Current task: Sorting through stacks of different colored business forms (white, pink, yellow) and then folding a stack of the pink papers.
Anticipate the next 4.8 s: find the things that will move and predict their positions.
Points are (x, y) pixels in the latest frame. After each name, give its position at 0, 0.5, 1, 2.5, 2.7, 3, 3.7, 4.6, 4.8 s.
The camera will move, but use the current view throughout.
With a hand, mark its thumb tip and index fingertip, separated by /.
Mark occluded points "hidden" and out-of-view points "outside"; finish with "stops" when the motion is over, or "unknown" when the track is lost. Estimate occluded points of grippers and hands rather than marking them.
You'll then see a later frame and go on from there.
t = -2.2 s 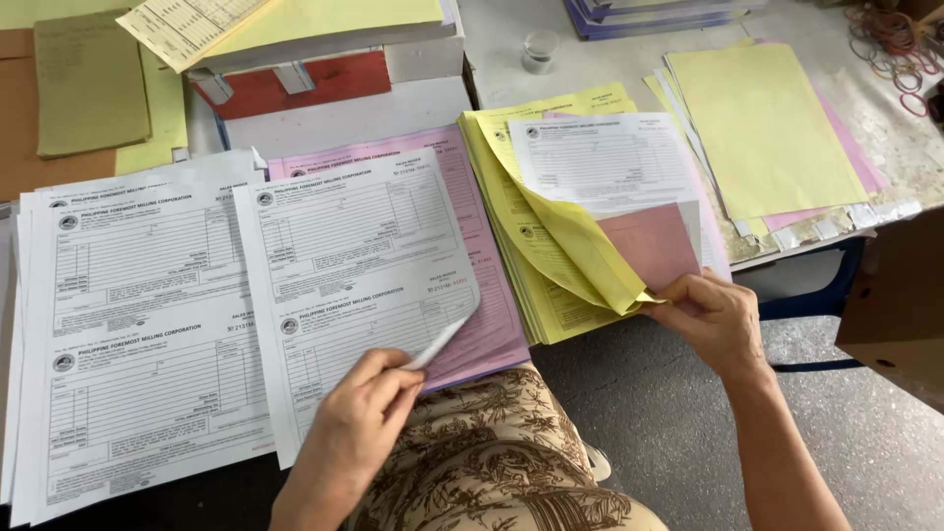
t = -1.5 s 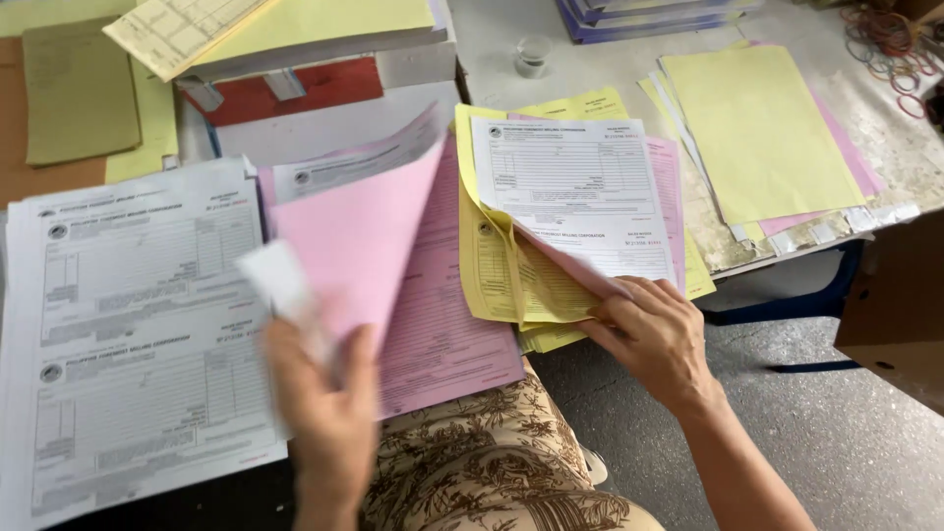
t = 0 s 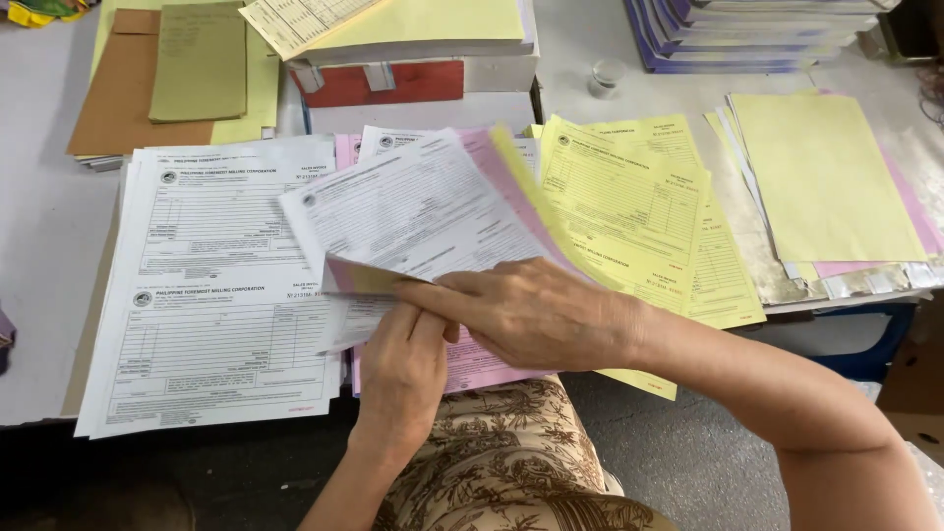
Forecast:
bundle of collated white, pink and yellow forms: (428, 214) (437, 96) (605, 243) (679, 222) (741, 198) (800, 162) (634, 232) (633, 225) (621, 228)
white invoice sheet: (221, 292) (221, 292) (221, 292) (131, 286) (177, 254) (398, 288) (372, 173) (515, 236) hidden
pink invoice sheet: (472, 361) (472, 361) (472, 361) (472, 361) (472, 361) (472, 361) (394, 246) (501, 170) hidden
left hand: (447, 314)/(442, 316) (542, 339)/(550, 316) (437, 322)/(432, 292) (125, 415)/(122, 400) (194, 369)/(205, 351) (453, 399)/(459, 370) (322, 307)/(313, 303) (603, 346)/(605, 338) (538, 325)/(560, 283)
right hand: (459, 317)/(409, 283) (546, 135)/(491, 99) (624, 364)/(623, 352) (709, 283)/(703, 262) (788, 268)/(776, 244) (814, 250)/(785, 219) (693, 343)/(682, 321) (630, 388)/(632, 329) (657, 314)/(662, 287)

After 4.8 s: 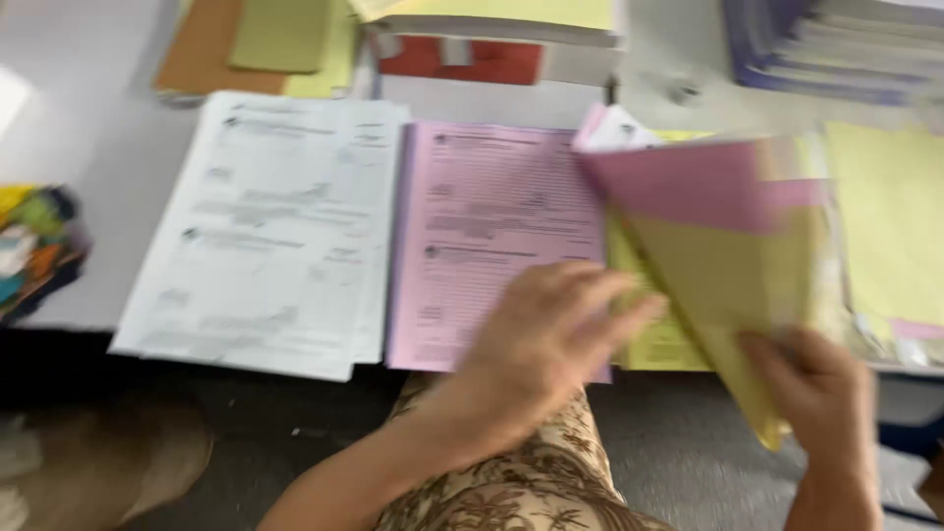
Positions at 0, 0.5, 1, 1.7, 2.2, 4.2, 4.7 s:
bundle of collated white, pink and yellow forms: (708, 251) (775, 222) (763, 232) (753, 220) outside (745, 214) (749, 223)
white invoice sheet: (265, 236) (306, 225) (428, 238) (435, 232) (577, 215) hidden hidden
pink invoice sheet: (494, 236) (494, 236) (494, 236) (494, 236) (696, 164) hidden hidden
white invoice sheet: hidden hidden (290, 236) (290, 236) (290, 236) (287, 223) (312, 229)
left hand: (613, 338)/(650, 300) (248, 341)/(243, 325) (488, 373)/(495, 352) (467, 350)/(455, 345) (640, 362)/(674, 341) (255, 346)/(249, 329) (249, 316)/(242, 334)
right hand: (730, 349)/(741, 321) (807, 324)/(813, 310) (793, 307)/(840, 269) (774, 295)/(824, 254) outside (800, 300)/(806, 268) (795, 319)/(806, 285)

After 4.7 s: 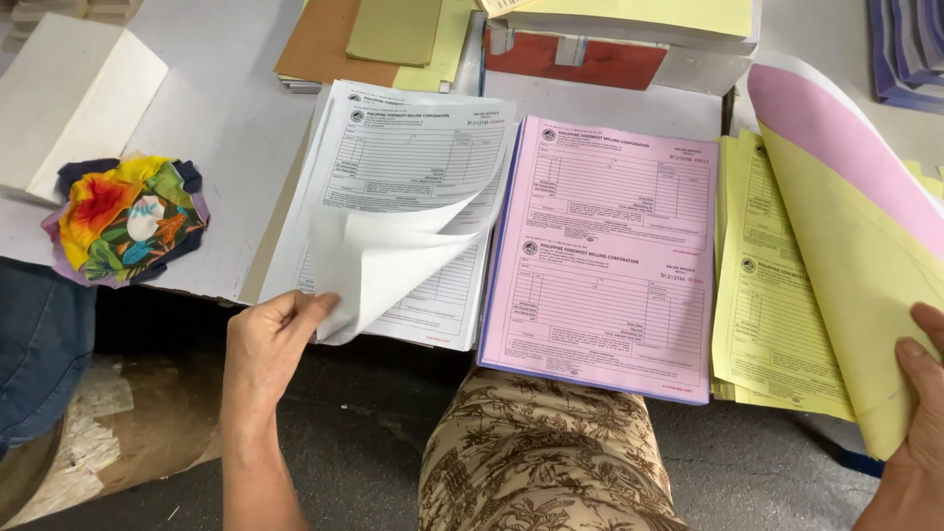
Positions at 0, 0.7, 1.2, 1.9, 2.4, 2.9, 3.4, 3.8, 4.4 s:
bundle of collated white, pink and yellow forms: (853, 243) (853, 249) (857, 221) (921, 203) (866, 244) (859, 226) (866, 244) (899, 266) (844, 243)
white invoice sheet: (398, 221) (417, 117) (542, 241) (702, 124) (699, 327) (707, 267) hidden hidden hidden
pink invoice sheet: (605, 254) (605, 254) (605, 254) (708, 174) hidden hidden hidden hidden hidden
white invoice sheet: hidden (439, 223) (439, 223) (439, 223) (439, 223) (439, 223) (439, 223) (439, 223) (410, 218)
left hand: (331, 301)/(322, 318) (454, 273)/(466, 246) (553, 378)/(553, 366) (649, 299)/(661, 262) (714, 378)/(738, 377) (726, 373)/(750, 369) (793, 357)/(804, 335) (363, 363)/(380, 280) (367, 332)/(368, 317)
right hand: (900, 351)/(916, 315) (888, 346)/(904, 316) (891, 320)/(905, 292) outside (891, 347)/(857, 334) (850, 343)/(842, 321) (814, 374)/(821, 339) (926, 337)/outside (891, 333)/(892, 313)

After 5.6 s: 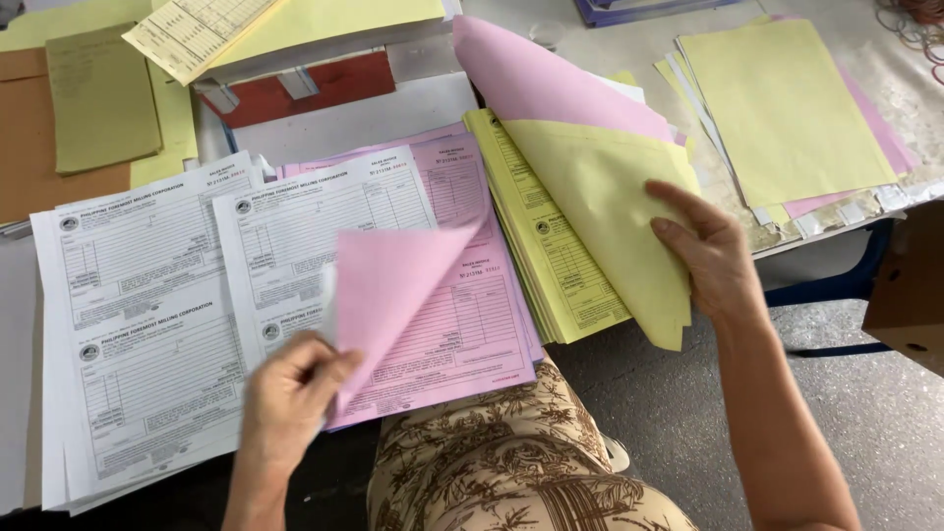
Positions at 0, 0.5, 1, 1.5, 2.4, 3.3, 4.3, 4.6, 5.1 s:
bundle of collated white, pink and yellow forms: (597, 170) (593, 90) (509, 204) (502, 183) (516, 181) (512, 175) (507, 181) (515, 187) (516, 166)
white invoice sheet: (302, 251) (482, 227) hidden hidden hidden hidden hidden hidden hidden
pink invoice sheet: (398, 288) (628, 225) hidden hidden hidden hidden hidden hidden hidden
left hand: (360, 370)/(352, 392) (585, 335)/(593, 303) (592, 284)/(571, 287) (576, 228)/(573, 215) (555, 269)/(553, 260) (560, 281)/(603, 262) (567, 302)/(568, 288) (580, 302)/(528, 267) (521, 316)/(516, 271)
right hand: (658, 224)/(669, 172) (684, 164)/(673, 144) (619, 191)/(591, 208) (617, 236)/(612, 212) (627, 244)/(598, 238) (610, 239)/(613, 238) (618, 234)/(617, 218) (599, 256)/(602, 239) (620, 221)/(615, 218)

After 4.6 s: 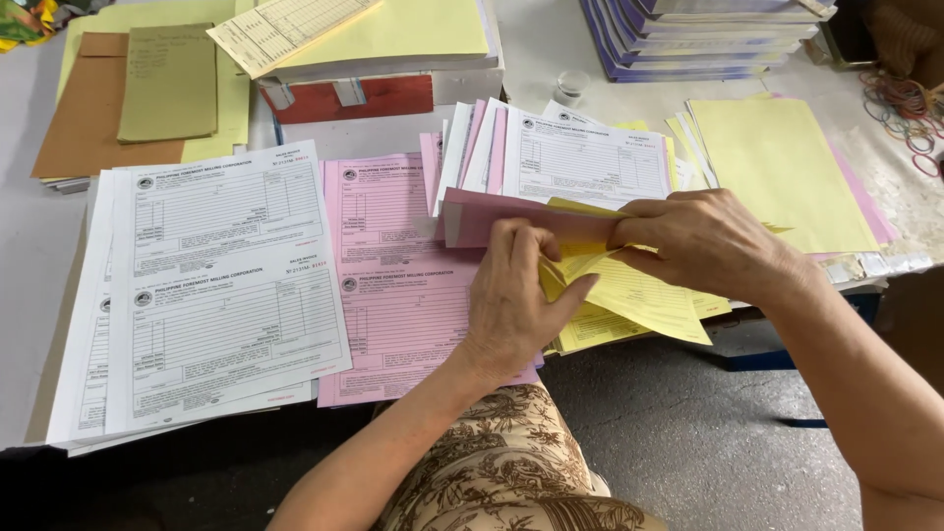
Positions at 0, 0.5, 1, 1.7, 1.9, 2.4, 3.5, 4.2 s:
bundle of collated white, pink and yellow forms: (549, 184) (548, 172) (585, 71) (434, 216) (423, 180) (401, 191) (436, 239) (434, 246)
left hand: (599, 290)/(556, 253) (541, 303)/(542, 259) (463, 222)/(399, 160) (269, 308)/(248, 268) (223, 285)/(153, 221) (252, 273)/(143, 189) (237, 285)/(186, 239) (251, 295)/(238, 274)
right hand: (618, 255)/(621, 242) (639, 225)/(634, 224) (723, 19)/outside (566, 226)/(585, 207) (558, 202)/(582, 162) (505, 176)/(554, 99) (529, 217)/(561, 164) (536, 253)/(549, 225)

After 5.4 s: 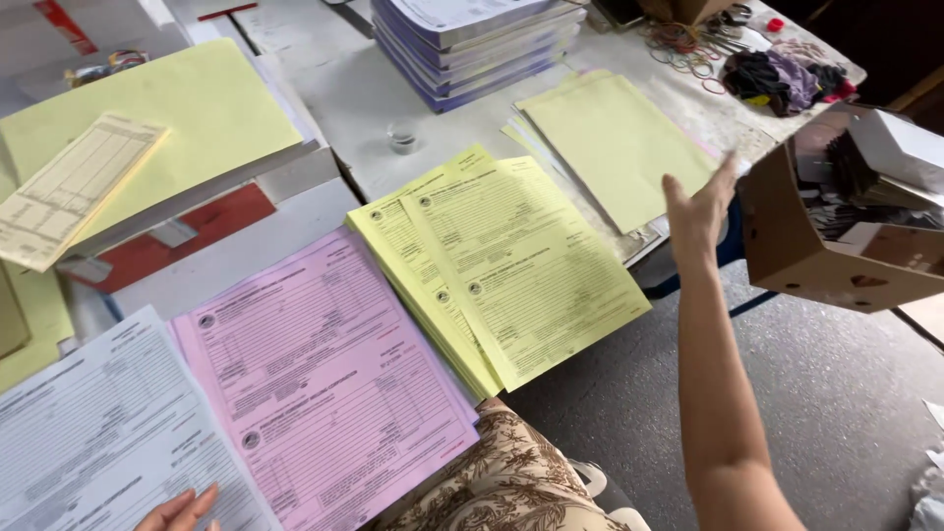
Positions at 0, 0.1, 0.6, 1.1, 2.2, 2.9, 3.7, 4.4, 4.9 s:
white invoice sheet: (103, 442) (103, 442) (103, 442) (161, 505) (393, 351) (436, 280) (479, 209) (312, 414) (370, 298)
pink invoice sheet: (325, 391) (325, 391) (325, 391) (325, 391) (325, 391) (391, 278) (562, 247) (369, 358) (324, 290)
white invoice sheet: hidden hidden hidden hidden (122, 483) (81, 465) (279, 421) (271, 323) hidden
white invoice sheet: hidden hidden hidden hidden hidden (62, 524) (62, 524) (62, 524) (73, 507)
yellow invoice sheet: (528, 268) (528, 268) (528, 268) (528, 268) (528, 268) (529, 273) (530, 277) (322, 369) (253, 245)
left hand: (210, 507)/(211, 492) (208, 509)/(211, 492) outside outside outside outside (387, 503)/(393, 473) outside outside
right hand: (666, 182)/(731, 150) (604, 222)/(618, 187) (434, 348)/(422, 309) outside (447, 454)/(442, 443) (506, 289)/(506, 255) (566, 315)/(567, 300) (385, 423)/(378, 420) (488, 380)/(465, 384)

